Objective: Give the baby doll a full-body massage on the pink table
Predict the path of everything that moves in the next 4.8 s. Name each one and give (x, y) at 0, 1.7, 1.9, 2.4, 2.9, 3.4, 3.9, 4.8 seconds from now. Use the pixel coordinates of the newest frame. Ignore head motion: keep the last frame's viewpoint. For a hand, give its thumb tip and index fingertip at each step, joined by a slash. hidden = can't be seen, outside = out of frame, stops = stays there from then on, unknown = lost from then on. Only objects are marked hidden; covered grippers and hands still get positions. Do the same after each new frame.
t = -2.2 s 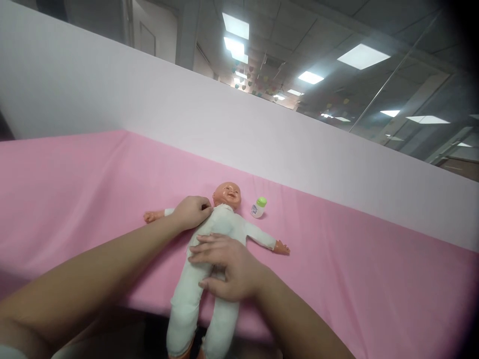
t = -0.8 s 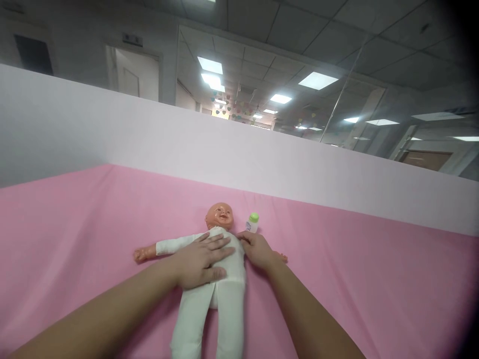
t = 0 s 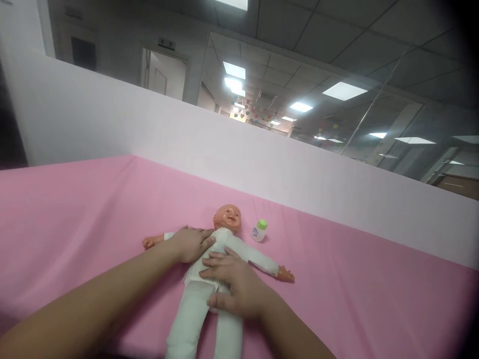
baby doll in white clothes: (216, 271) (215, 267) (215, 266) (217, 262) (219, 263) (219, 264) (221, 264) (223, 262)
left hand: (215, 238)/(216, 233) (200, 245)/(209, 237) (200, 242)/(209, 235) (188, 230)/(192, 229) (170, 220)/(172, 209) (168, 219)/(171, 205) (178, 215)/(179, 212) (182, 215)/(181, 212)
right hand: (204, 310)/(197, 275) (239, 254)/(230, 240) (237, 250)/(230, 240) (249, 252)/(247, 249) (275, 261)/(276, 256) (285, 258)/(287, 245) (282, 251)/(281, 247) (283, 252)/(282, 248)

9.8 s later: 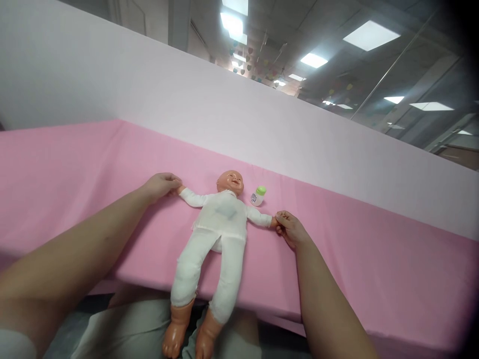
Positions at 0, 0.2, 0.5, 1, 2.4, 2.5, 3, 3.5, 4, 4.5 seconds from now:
left hand: (184, 185)/(180, 184) (185, 183)/(177, 186) (182, 184)/(181, 184) (183, 186)/(182, 183) (191, 188)/(190, 181) (191, 186)/(188, 179) (190, 188)/(185, 180) unknown
right hand: (276, 215)/(278, 217) (277, 212)/(279, 219) (277, 213)/(276, 214) (278, 217)/(278, 212) (272, 214)/(273, 213) (272, 214)/(273, 214) (272, 212)/(275, 210) (274, 212)/(278, 207) (271, 212)/(273, 207) (272, 214)/(273, 210)

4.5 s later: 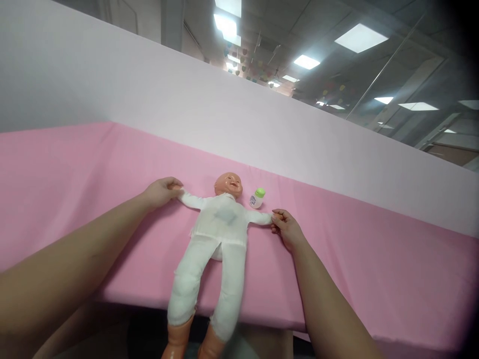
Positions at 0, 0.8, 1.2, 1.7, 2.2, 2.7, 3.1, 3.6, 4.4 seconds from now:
left hand: (185, 193)/(182, 187) (184, 189)/(183, 187) (185, 192)/(183, 187) (197, 191)/(192, 168) (215, 208)/(219, 201) (182, 181)/(180, 188) (190, 183)/(186, 186) (207, 225)/(217, 217) (191, 184)/(190, 186)
right hand: (272, 216)/(273, 212) (274, 213)/(274, 210) (272, 214)/(274, 210) (269, 208)/(273, 195) (244, 222)/(236, 207) (272, 208)/(284, 205) (269, 209)/(276, 206) (241, 234)/(232, 224) (264, 211)/(270, 199)

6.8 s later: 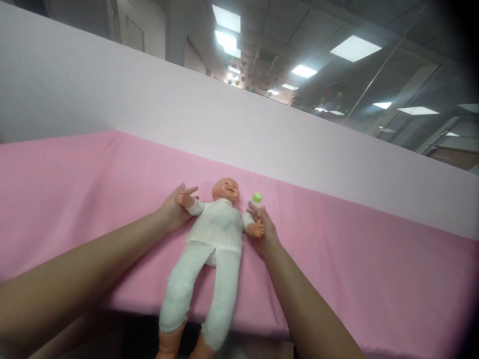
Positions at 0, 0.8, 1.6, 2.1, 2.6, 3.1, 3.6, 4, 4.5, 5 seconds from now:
left hand: (187, 183)/(200, 188) (213, 209)/(220, 206) (181, 182)/(194, 195) (163, 167)/(187, 185) (207, 203)/(217, 203) (211, 218)/(219, 208) unknown
right hand: (264, 205)/(246, 204) (236, 226)/(231, 217) (287, 207)/(268, 207) (297, 209)/(275, 205) (238, 226)/(230, 222) (236, 222)/(231, 217) (245, 228)/(238, 213) (261, 213)/(261, 210) (246, 225)/(251, 212) (237, 246)/(225, 230)

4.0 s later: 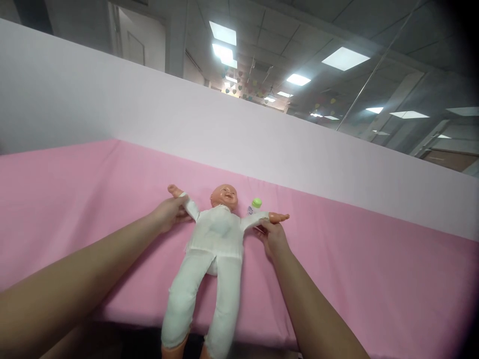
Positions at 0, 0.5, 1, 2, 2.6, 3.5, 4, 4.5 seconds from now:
baby doll in white clothes: (215, 243) (215, 244) (215, 245) (219, 242) (222, 238) (223, 231) (226, 233) (226, 238)
left hand: (191, 196)/(190, 202) (206, 228)/(215, 216) (203, 236)/(220, 224) unknown
right hand: (261, 218)/(261, 215) (246, 231)/(251, 217) (238, 252)/(226, 236) (271, 212)/(269, 212) (273, 214)/(273, 211) (269, 215)/(269, 217) (269, 215)/(268, 218) (263, 216)/(269, 211)

